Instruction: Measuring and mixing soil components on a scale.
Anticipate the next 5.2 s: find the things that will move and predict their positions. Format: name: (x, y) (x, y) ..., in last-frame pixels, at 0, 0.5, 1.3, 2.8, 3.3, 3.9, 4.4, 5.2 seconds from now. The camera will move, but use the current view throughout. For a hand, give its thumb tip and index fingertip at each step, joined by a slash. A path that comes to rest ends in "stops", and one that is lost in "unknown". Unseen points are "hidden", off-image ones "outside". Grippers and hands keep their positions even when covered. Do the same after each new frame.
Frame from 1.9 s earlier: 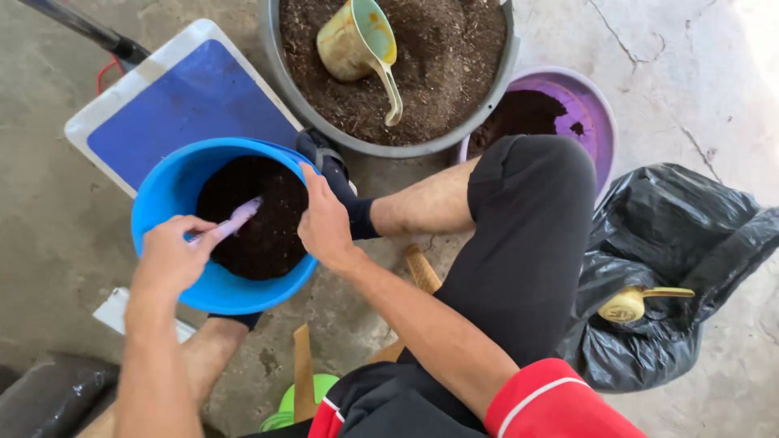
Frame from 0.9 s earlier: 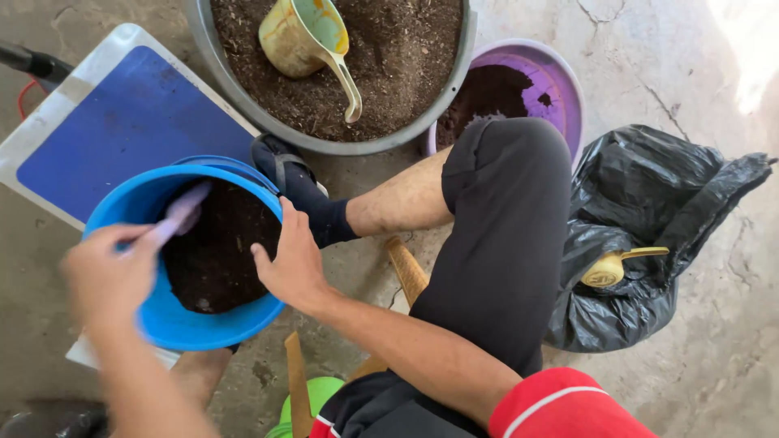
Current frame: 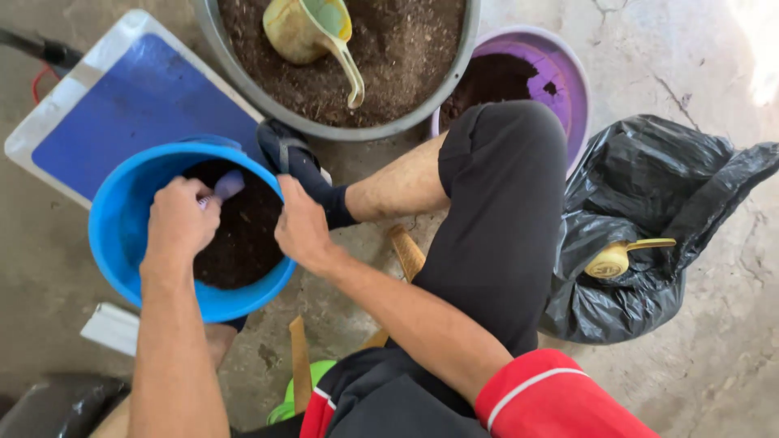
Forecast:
blue plastic bucket: (195, 231) (191, 238) (202, 241) (192, 239) (186, 249) (193, 219) (192, 233) (202, 233)
small lilac plastic scoop: (224, 189) (200, 198) (155, 269) (236, 267) (219, 266) (228, 251) (221, 264) (208, 289)
left hand: (218, 197)/(212, 197) (187, 206)/(174, 207) (133, 294)/(121, 283) (239, 261)/(223, 279) (222, 253)/(203, 267) (225, 259)/(210, 269) (226, 258)/(210, 263) (203, 299)/(191, 308)
right hand: (288, 206)/(282, 176) (275, 235)/(292, 195) (260, 198)/(262, 170) (261, 185)/(270, 176) (261, 190)/(301, 165) (240, 169)/(262, 168) (282, 204)/(294, 213) (232, 169)/(238, 152)

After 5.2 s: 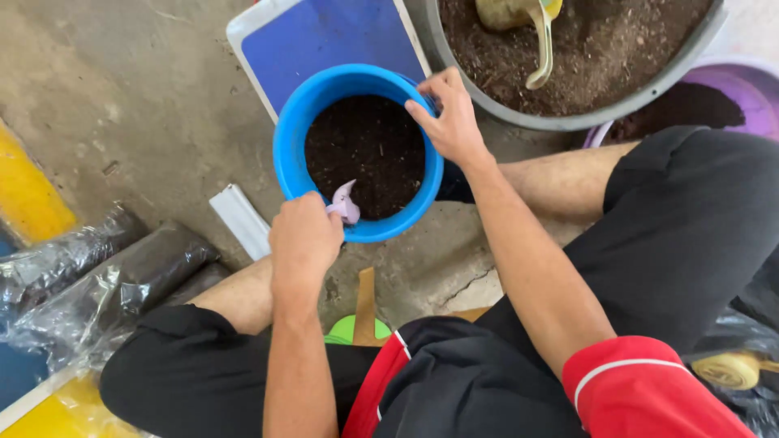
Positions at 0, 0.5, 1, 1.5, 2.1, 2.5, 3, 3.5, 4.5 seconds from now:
blue plastic bucket: (358, 153) (352, 134) (352, 151) (353, 153) (356, 151) (344, 150) (353, 153) stops
small lilac plastic scoop: (342, 204) (327, 189) (335, 207) (335, 204) (346, 212) (352, 195) (358, 178) (334, 179) (342, 203)
left hand: (336, 211)/(322, 214) (332, 180)/(303, 191) (325, 214)/(310, 215) (334, 199)/(313, 204) (336, 219)/(324, 218) (360, 187)/(358, 187) (360, 190)/(352, 181) (337, 175)/(326, 179) (337, 215)/(333, 206)
right hand: (409, 106)/(419, 93) (427, 146)/(439, 155) (402, 110)/(415, 100) (426, 151)/(437, 158) (417, 115)/(432, 121) (415, 145)/(428, 156) (418, 121)/(432, 126) (418, 109)/(442, 100) (411, 111)/(426, 71)

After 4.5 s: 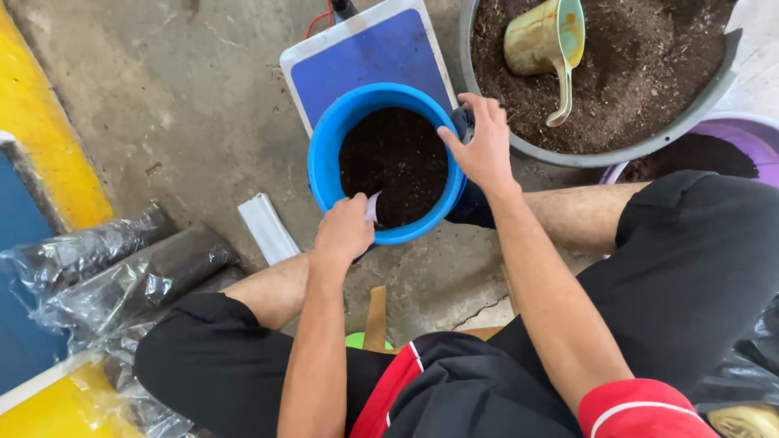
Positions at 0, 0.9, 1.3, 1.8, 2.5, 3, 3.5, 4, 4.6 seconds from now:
small lilac plastic scoop: (371, 208) (375, 207) (376, 207) (385, 207) (366, 204) (374, 204) (386, 203) (397, 201) (408, 197)
left hand: (366, 219)/(363, 210) (392, 206)/(380, 191) (367, 213)/(358, 210) (373, 208)/(363, 207) (354, 208)/(348, 206) (368, 206)/(362, 195) (390, 203)/(384, 193) (399, 198)/(392, 196) (408, 191)/(400, 193)
right hand: (445, 130)/(463, 96) (444, 123)/(462, 117) (457, 151)/(468, 155) (456, 132)/(479, 126) (453, 173)/(461, 182) (447, 116)/(473, 80) (450, 168)/(460, 172) (440, 134)/(459, 114) (452, 146)/(464, 144)

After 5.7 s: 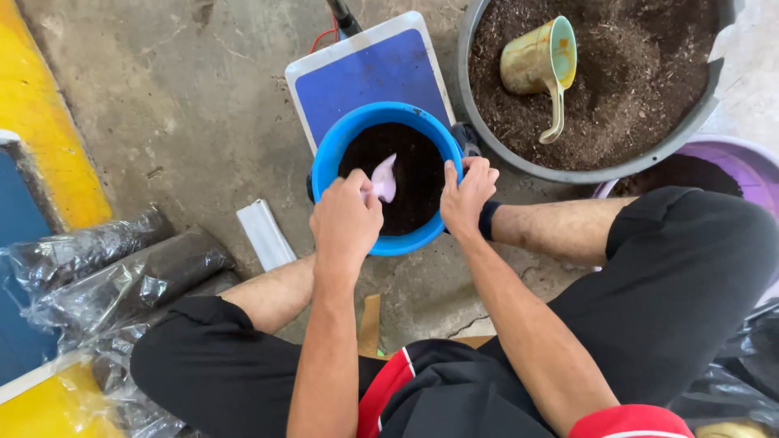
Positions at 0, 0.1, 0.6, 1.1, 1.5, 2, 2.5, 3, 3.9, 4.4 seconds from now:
blue plastic bucket: (388, 178) (387, 174) (386, 173) (388, 176) (386, 174) (387, 175) (385, 175) (385, 172) (407, 159) (383, 152)
small lilac plastic scoop: (382, 183) (394, 173) (386, 165) (356, 198) (345, 208) (377, 187) (420, 152) (331, 110) (273, 208) (294, 242)
left hand: (371, 196)/(368, 190) (386, 186)/(383, 181) (376, 204)/(365, 186) (318, 242)/(327, 213) (314, 254)/(338, 209) (324, 244)/(343, 201) (363, 182)/(362, 154) (307, 182)/(295, 152) (282, 259)/(261, 239) (314, 276)/(296, 259)

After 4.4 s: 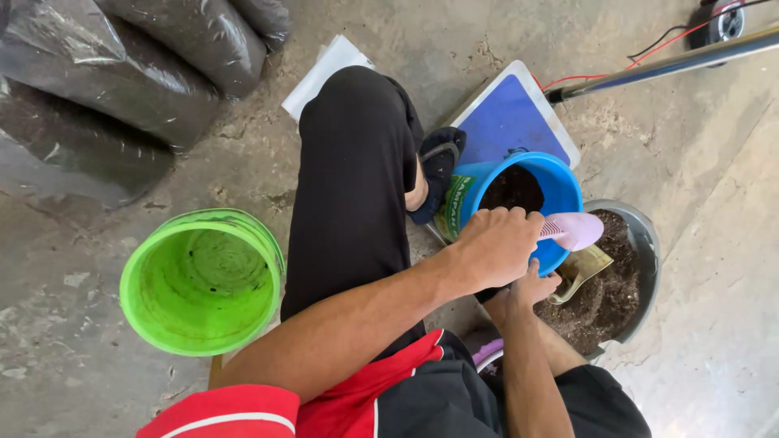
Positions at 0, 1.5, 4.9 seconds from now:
blue plastic bucket: (514, 201) (516, 216) (463, 19)
small lilac plastic scoop: (570, 230) (537, 190) hidden
green plastic bucket: (202, 282) (202, 282) (411, 79)
left hand: (527, 252)/(529, 226) (536, 214)/(537, 182) (459, 53)/(462, 27)
right hand: (533, 256)/(546, 265) (540, 258)/(549, 267) (537, 250)/(537, 235)

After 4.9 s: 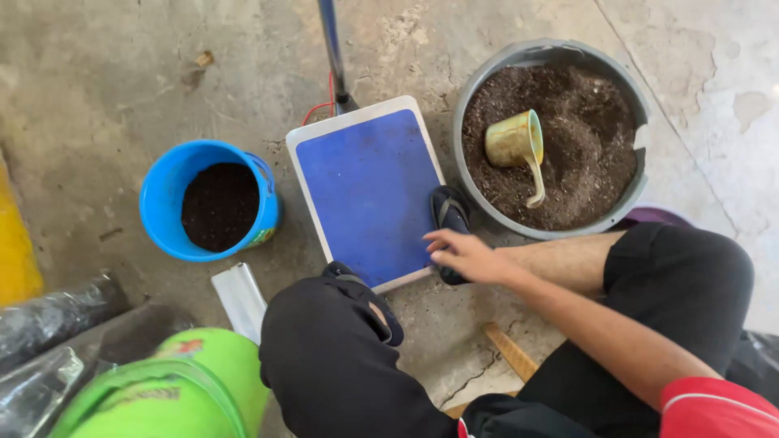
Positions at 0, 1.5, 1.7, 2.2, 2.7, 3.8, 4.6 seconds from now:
green plastic bucket: (170, 389) (443, 213) stops
stained pale green dipper: (515, 140) (589, 133) (579, 117) (529, 87) (494, 95) (501, 165) (556, 169)
large gray basin of soil: (550, 139) (550, 139) (550, 139) (546, 156) (532, 164) (531, 176) (542, 177)
left hand: (122, 410)/(106, 392) (556, 183)/(533, 184) (578, 156)/(571, 160) (515, 116)/(520, 100) (478, 113)/(484, 97) (522, 200)/(516, 209) (550, 197)/(540, 200)
right hand: (434, 255)/(425, 238) (587, 167)/(600, 175) (598, 183)/(612, 179) (578, 218)/(594, 243) (557, 238)/(554, 254) (557, 244)/(551, 258) (561, 248)/(558, 264)

